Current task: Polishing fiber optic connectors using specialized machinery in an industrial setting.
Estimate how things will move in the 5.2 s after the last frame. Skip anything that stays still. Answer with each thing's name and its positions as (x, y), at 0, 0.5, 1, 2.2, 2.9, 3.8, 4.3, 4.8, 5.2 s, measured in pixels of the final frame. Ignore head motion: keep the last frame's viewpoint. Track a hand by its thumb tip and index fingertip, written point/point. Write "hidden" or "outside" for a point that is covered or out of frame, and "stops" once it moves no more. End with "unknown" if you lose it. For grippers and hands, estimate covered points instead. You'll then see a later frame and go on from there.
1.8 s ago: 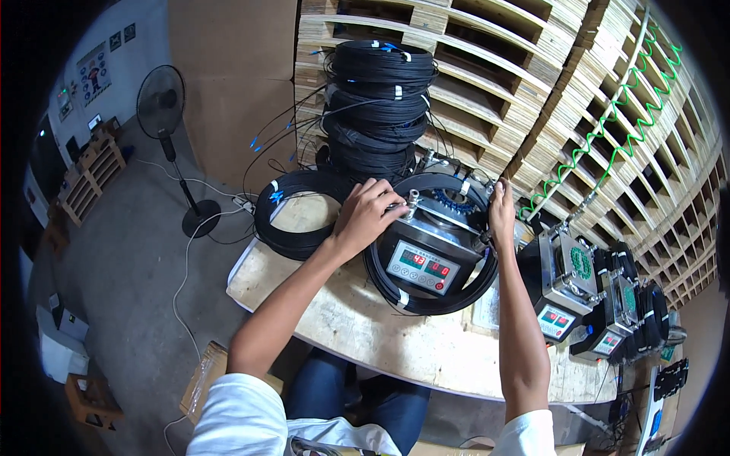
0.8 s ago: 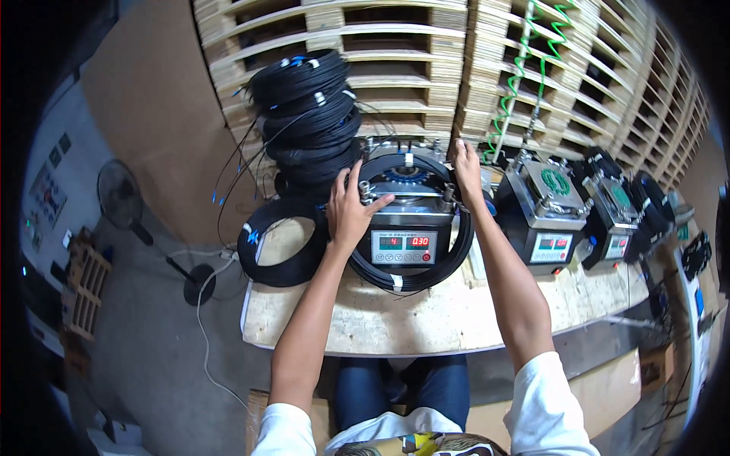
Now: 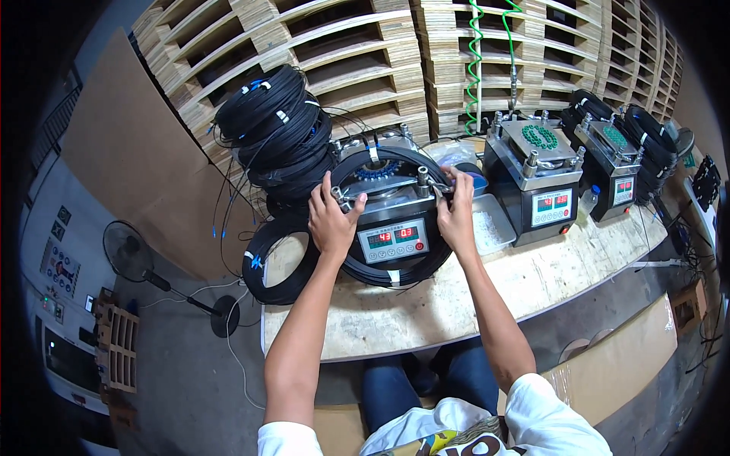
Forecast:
left hand: (368, 196)/(328, 175) (370, 197)/(330, 174) (371, 200)/(331, 175) (373, 199)/(332, 175) (358, 181)/(330, 162) (370, 153)/(366, 151) (367, 152)/(365, 148) (373, 131)/(370, 132) (319, 130)/(331, 145)
right hand: (441, 187)/(448, 171) (439, 192)/(444, 186) (439, 192)/(442, 192) (389, 151)/(385, 146) (381, 133)/(386, 128) (394, 133)/(401, 131) stops

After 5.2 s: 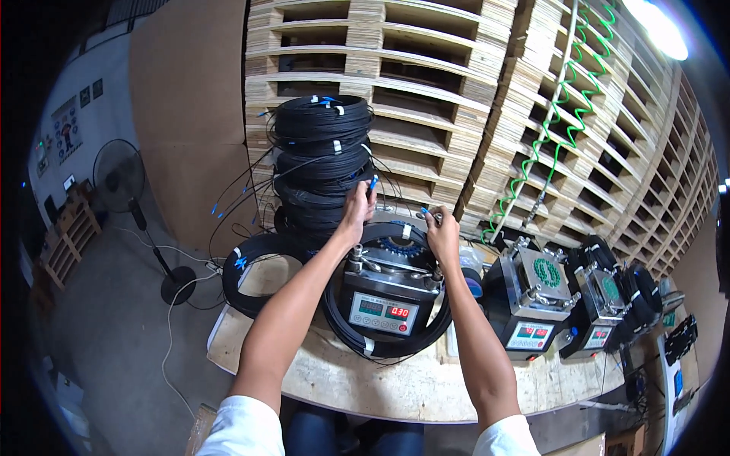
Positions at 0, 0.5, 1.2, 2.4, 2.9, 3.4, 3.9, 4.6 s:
black fiber cable coil with blue connectors: (388, 290) (382, 285) (392, 285) (390, 290) (386, 288) (387, 273) (374, 363) (365, 393)
left hand: (370, 180)/(373, 199) (384, 195)/(374, 218) (386, 197)/(374, 220) (382, 204)/(379, 199) (393, 241)/(384, 213) (364, 211)/(371, 201) (352, 308)/(347, 303) (359, 352)/(360, 330)
right hand: (431, 213)/(436, 213) (437, 219)/(443, 218) (461, 212)/(454, 233) (441, 223)/(438, 219) (425, 252)/(433, 224) (435, 225)/(435, 214) (415, 317)/(418, 312) (397, 361)/(404, 343)

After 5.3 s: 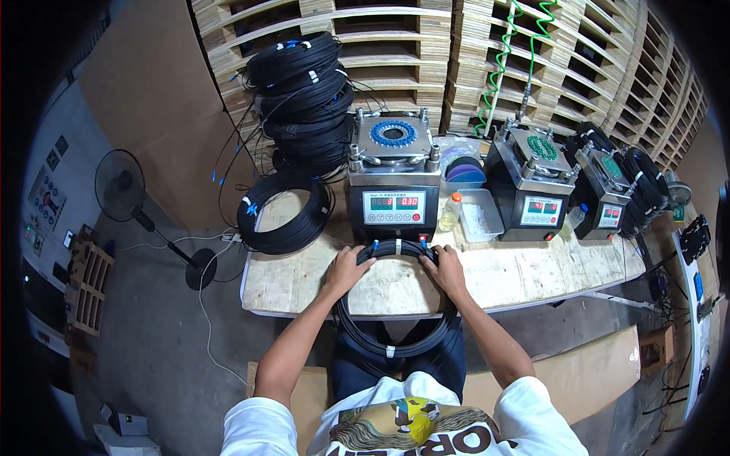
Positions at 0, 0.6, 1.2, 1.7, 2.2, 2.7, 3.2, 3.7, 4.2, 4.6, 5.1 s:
square metal polishing fixture plate with blue ring: (392, 135) (392, 135) (386, 132) (383, 95) (356, 93) (360, 95) (353, 100) stops
metal spray gun on green coiled hose: (520, 113) (520, 113) (520, 113) (520, 113) (520, 113) (520, 113) (509, 99) (526, 112) (510, 77) (457, 103) (412, 123)
left hand: (376, 260)/(364, 246) (366, 250)/(362, 244) (358, 135)/(360, 135) (370, 131)/(367, 112) (352, 124)/(340, 143) (358, 129)/(345, 150) (344, 135)/(340, 154) (337, 138)/(340, 147) (347, 136)/(346, 148) (353, 134)/(358, 141) (355, 136)/(356, 145)
right hand: (425, 258)/(438, 252) (435, 271)/(439, 251) (417, 127)/(424, 137) (422, 90)/(420, 97) (379, 66)/(380, 76) (380, 79)/(377, 82) (502, 99)/(495, 98) (527, 115)/(518, 109) (510, 78)/(522, 66) (461, 104)/(460, 98) (411, 125)/(414, 112)

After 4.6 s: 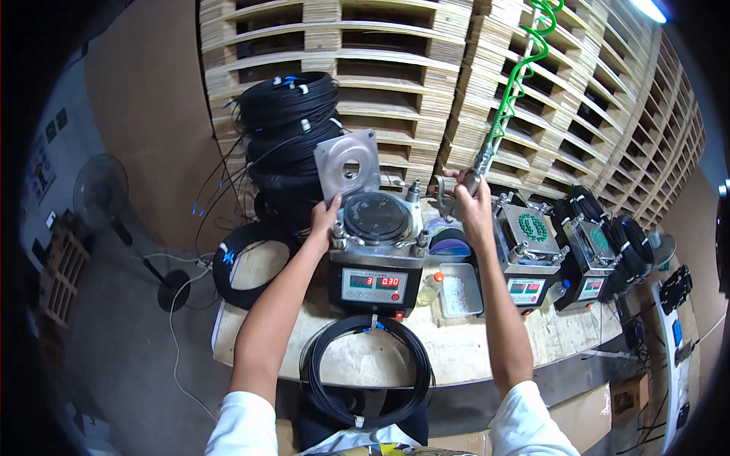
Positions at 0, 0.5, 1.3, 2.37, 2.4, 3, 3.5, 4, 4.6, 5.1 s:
square metal polishing fixture plate with blue ring: (349, 169) (358, 166) (361, 166) (364, 168) (364, 168) (362, 166) (362, 167) (347, 162) stops
metal spray gun on green coiled hose: (460, 188) (405, 216) (438, 223) (381, 204) (375, 203) (383, 169) (431, 207) (442, 199) (494, 241) (514, 246)
left hand: (344, 195)/(348, 201) (346, 197)/(346, 206) (347, 197)/(348, 207) (353, 206)/(353, 205) (352, 205)/(351, 205) (351, 199)/(348, 207) (342, 200)/(341, 203) (343, 199)/(339, 200) (395, 231)/(398, 206) (386, 223)/(403, 212)
right hand: (463, 186)/(463, 178) (408, 210)/(413, 195) (434, 209)/(440, 202) (386, 198)/(390, 190) (383, 190)/(387, 182) (396, 159)/(400, 155) (428, 196)/(431, 189) (440, 198)/(443, 190) (479, 234)/(479, 222) (495, 238)/(496, 217)

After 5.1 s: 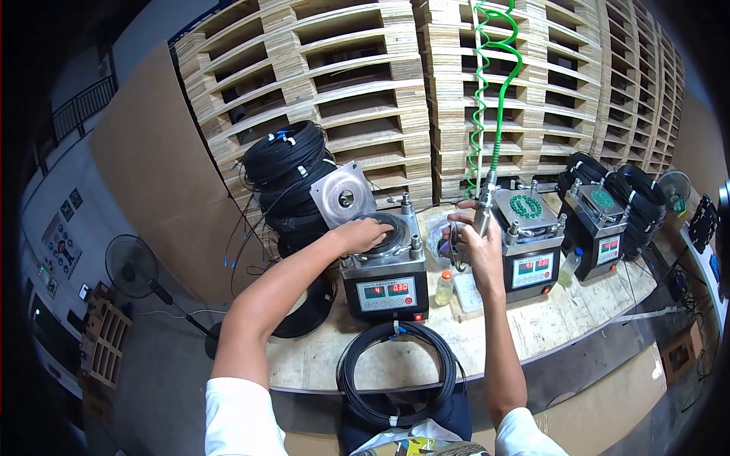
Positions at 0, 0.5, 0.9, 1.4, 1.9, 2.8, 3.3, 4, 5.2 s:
metal spray gun on green coiled hose: (471, 225) (465, 228) (468, 227) (464, 228) (460, 226) (425, 221) (392, 221) (419, 206) (520, 153)
left hand: (385, 239)/(399, 226) (390, 245)/(408, 228) (395, 242)/(399, 228) (391, 249)/(411, 231) (399, 251)/(406, 217) (361, 228)/(361, 202) (359, 230)/(355, 214) (367, 234)/(373, 221) (394, 243)/(392, 223)
right hand: (467, 225)/(465, 207) (464, 231)/(461, 213) (464, 233)/(461, 214) (460, 231)/(457, 216) (455, 233)/(453, 216) (420, 223)/(422, 208) (394, 219)/(397, 207) (422, 208)/(423, 198) (516, 151)/(513, 143)

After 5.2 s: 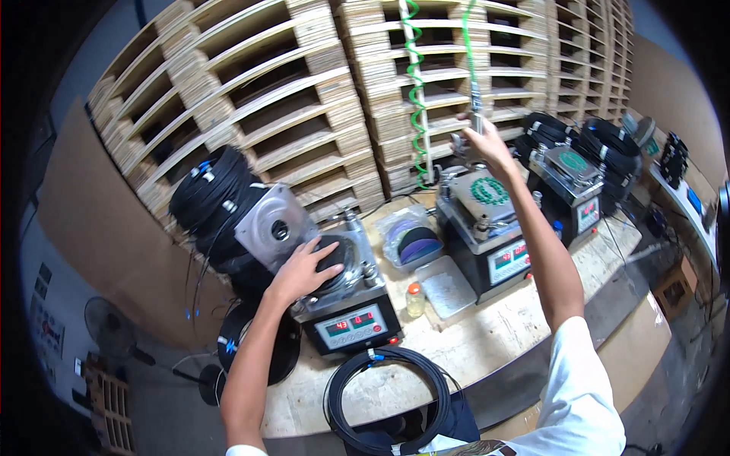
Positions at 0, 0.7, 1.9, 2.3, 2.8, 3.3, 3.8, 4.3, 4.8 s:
square metal polishing fixture plate with blue ring: (277, 229) (277, 229) (280, 220) (285, 222) (286, 221) (288, 222) (292, 219) (286, 223) (281, 222)
metal spray gun on green coiled hose: (471, 131) (460, 135) (432, 155) stops
small clear bottle with orange cap: (414, 301) (414, 301) (418, 297) (413, 250) (330, 260) (299, 245) (313, 263) (354, 235) (417, 295)
left hand: (342, 270)/(336, 245) (337, 271)/(328, 244) (285, 257)/(286, 256) (286, 255)/(292, 253) (288, 255)/(294, 254) (293, 258)/(296, 256) (291, 256)/(297, 258) (288, 258)/(293, 260) (287, 257)/(291, 260)
right hand: (465, 128)/(460, 120) (453, 133)/(464, 129) (421, 304)/(426, 276) (411, 258)/(423, 234) (359, 253)/(339, 235) (328, 234)/(314, 224) (339, 255)/(319, 243) (372, 244)/(374, 215) (419, 307)/(422, 277)

